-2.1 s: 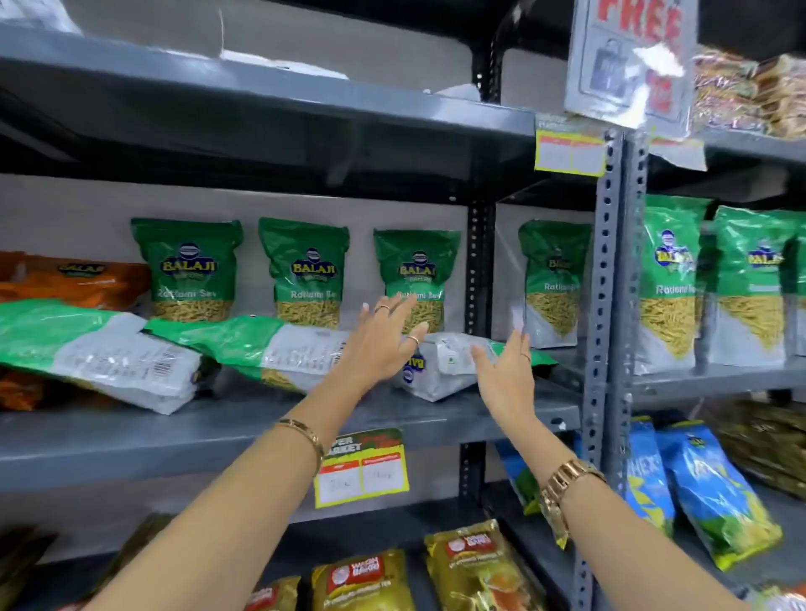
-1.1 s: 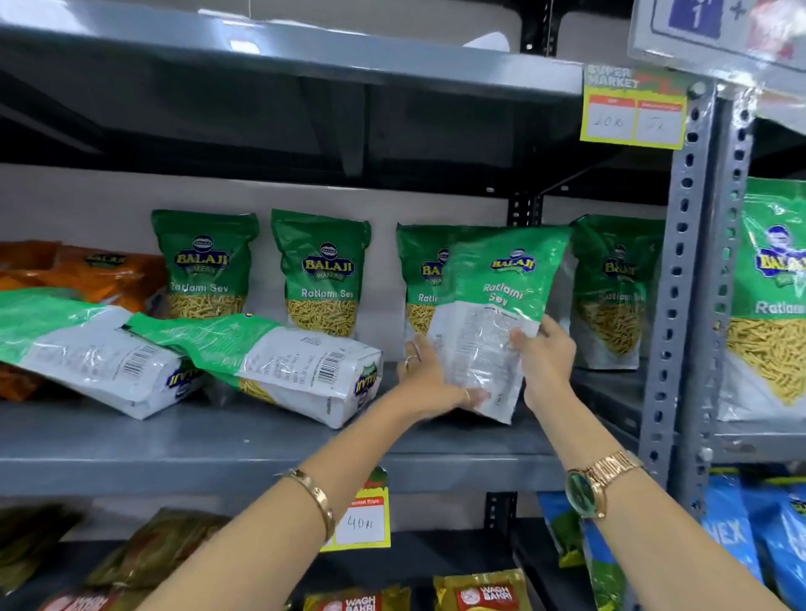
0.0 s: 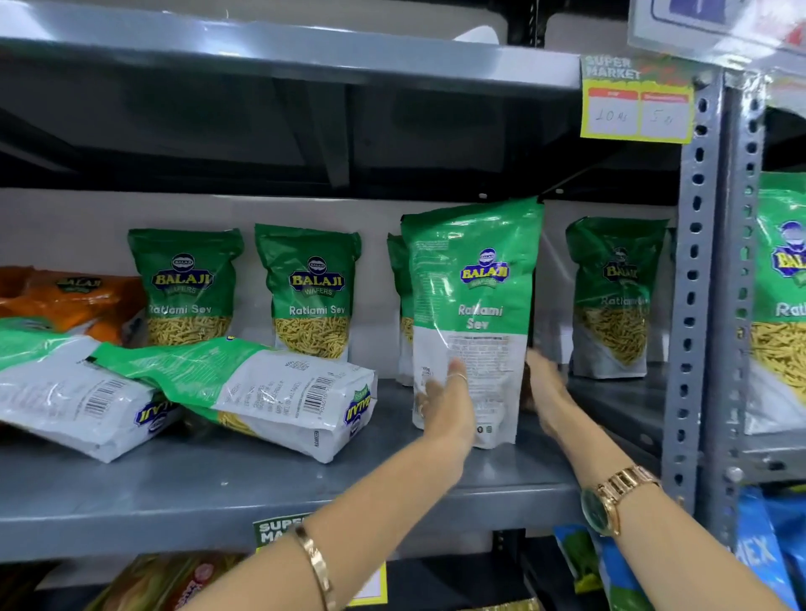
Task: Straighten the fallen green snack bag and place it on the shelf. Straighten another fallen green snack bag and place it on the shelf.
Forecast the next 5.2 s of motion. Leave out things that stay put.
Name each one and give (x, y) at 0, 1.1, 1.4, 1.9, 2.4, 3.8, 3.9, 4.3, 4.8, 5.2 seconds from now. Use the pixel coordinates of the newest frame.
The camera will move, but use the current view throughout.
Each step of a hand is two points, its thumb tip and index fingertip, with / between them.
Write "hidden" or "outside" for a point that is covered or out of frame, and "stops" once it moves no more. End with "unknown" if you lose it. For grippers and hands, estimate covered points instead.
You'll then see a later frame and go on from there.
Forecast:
green and white Ratlami Sev bag: (471, 321) (465, 316) (466, 316) (486, 318) (489, 319) stops
green and white Ratlami Sev bag: (249, 391) (249, 391) (249, 391) (249, 391) (249, 391) (249, 391) (249, 391) (247, 389) (262, 377) (270, 329)
left hand: (457, 346)/(449, 369) (428, 356)/(404, 371) (432, 360)/(404, 375) (445, 377)/(410, 382) (460, 380)/(416, 381) (317, 374)/(286, 322) (271, 363)/(227, 317) (242, 377)/(158, 401) (285, 387)/(267, 384) (254, 377)/(252, 337)
right hand: (509, 346)/(499, 358) (471, 355)/(502, 357) (468, 355)/(490, 363) (500, 373)/(508, 368) (522, 342)/(560, 338) (449, 233)/(430, 226) (405, 253)/(392, 246) (290, 331)/(319, 336) (303, 343)/(313, 365) (310, 351)/(320, 373)

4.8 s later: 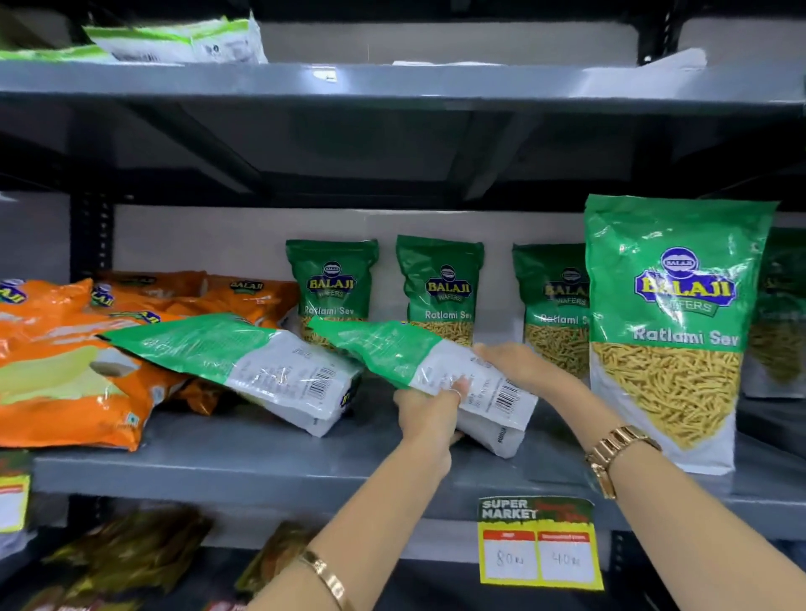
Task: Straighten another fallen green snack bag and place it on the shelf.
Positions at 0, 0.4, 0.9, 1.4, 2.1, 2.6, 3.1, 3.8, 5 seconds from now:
green and white Ratlami Sev bag: (428, 374) (443, 330) (460, 323) (454, 322) (454, 330) (454, 319) (455, 320) (464, 324) (471, 325)
left hand: (465, 383)/(437, 380) (439, 373)/(432, 337) (416, 345)/(424, 340) (397, 327)/(430, 355) (420, 328)/(449, 352) (450, 357)/(405, 366) (452, 363)/(405, 355) (472, 379)/(414, 363) (483, 429)/(427, 364)
right hand: (471, 345)/(471, 366) (481, 352)/(494, 373) (468, 381)/(497, 362) (479, 361)/(482, 350) (449, 399)/(479, 362) (505, 384)/(505, 377) (502, 409)/(499, 398) (525, 372)/(523, 363) (501, 184)/(489, 170)

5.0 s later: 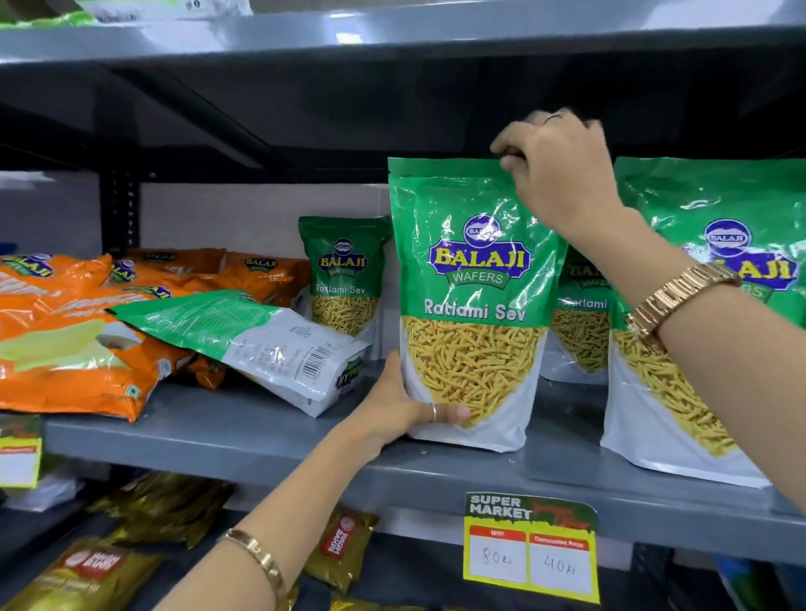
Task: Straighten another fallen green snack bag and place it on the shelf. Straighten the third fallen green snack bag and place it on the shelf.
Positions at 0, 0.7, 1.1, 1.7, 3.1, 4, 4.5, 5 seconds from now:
green and white Ratlami Sev bag: (249, 343) (249, 343) (253, 343) (253, 310) (287, 300) (316, 295) (311, 293) (301, 295)
left hand: (476, 419)/(428, 347) (256, 336)/(218, 329) (267, 333)/(231, 362) (269, 332)/(268, 302) (248, 320)/(273, 334) (293, 334)/(286, 340) (285, 350)/(265, 339) (267, 373)/(246, 352)
right hand: (510, 146)/(498, 131) (365, 268)/(360, 251) (307, 312)/(337, 319) (312, 318)/(307, 357) (315, 332)/(318, 333) (356, 362)/(355, 362) (345, 376)/(356, 350) (332, 395)/(343, 367)

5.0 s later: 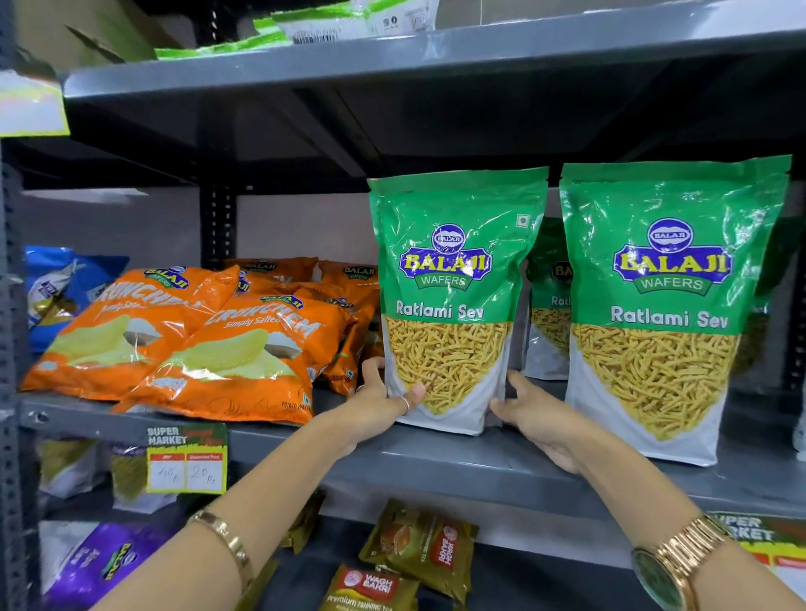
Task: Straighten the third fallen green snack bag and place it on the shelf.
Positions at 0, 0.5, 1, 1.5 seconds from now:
left hand: (422, 382)/(386, 360) (424, 386)/(383, 361) (440, 395)/(389, 322) (444, 395)/(406, 336)
right hand: (489, 404)/(487, 375) (483, 401)/(485, 375) (435, 175)/(436, 143) (442, 158)/(429, 152)

